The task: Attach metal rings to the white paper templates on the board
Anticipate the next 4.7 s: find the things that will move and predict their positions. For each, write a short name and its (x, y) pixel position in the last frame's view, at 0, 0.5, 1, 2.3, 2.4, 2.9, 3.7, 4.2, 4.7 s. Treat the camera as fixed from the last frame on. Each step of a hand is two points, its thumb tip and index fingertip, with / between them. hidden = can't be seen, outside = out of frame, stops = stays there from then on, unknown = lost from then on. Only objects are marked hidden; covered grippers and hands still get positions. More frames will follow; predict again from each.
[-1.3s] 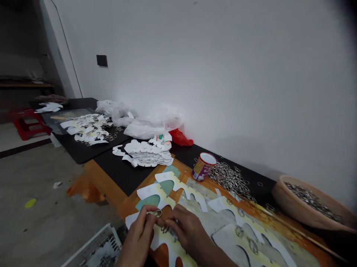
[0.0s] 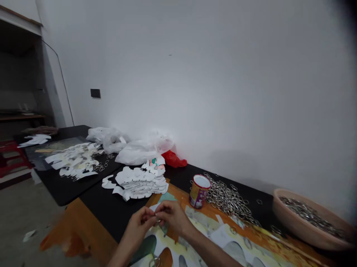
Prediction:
silver metal ring: hidden hidden hidden (139, 227) (140, 227) (151, 224) (164, 235) stops
left hand: (157, 216)/(154, 218) (150, 218)/(150, 215) (145, 232)/(157, 227) (146, 204)/(145, 206) (145, 205)/(145, 206) (140, 201)/(150, 197) (159, 248)/(162, 243) (161, 244)/(166, 237) (162, 240)/(165, 242)
right hand: (155, 216)/(157, 215) (156, 216)/(160, 216) (162, 221)/(156, 221) (165, 227)/(158, 228) (165, 222)/(158, 222) (151, 229)/(155, 225) (165, 235)/(161, 233) (166, 232)/(161, 233) (168, 233)/(163, 234)

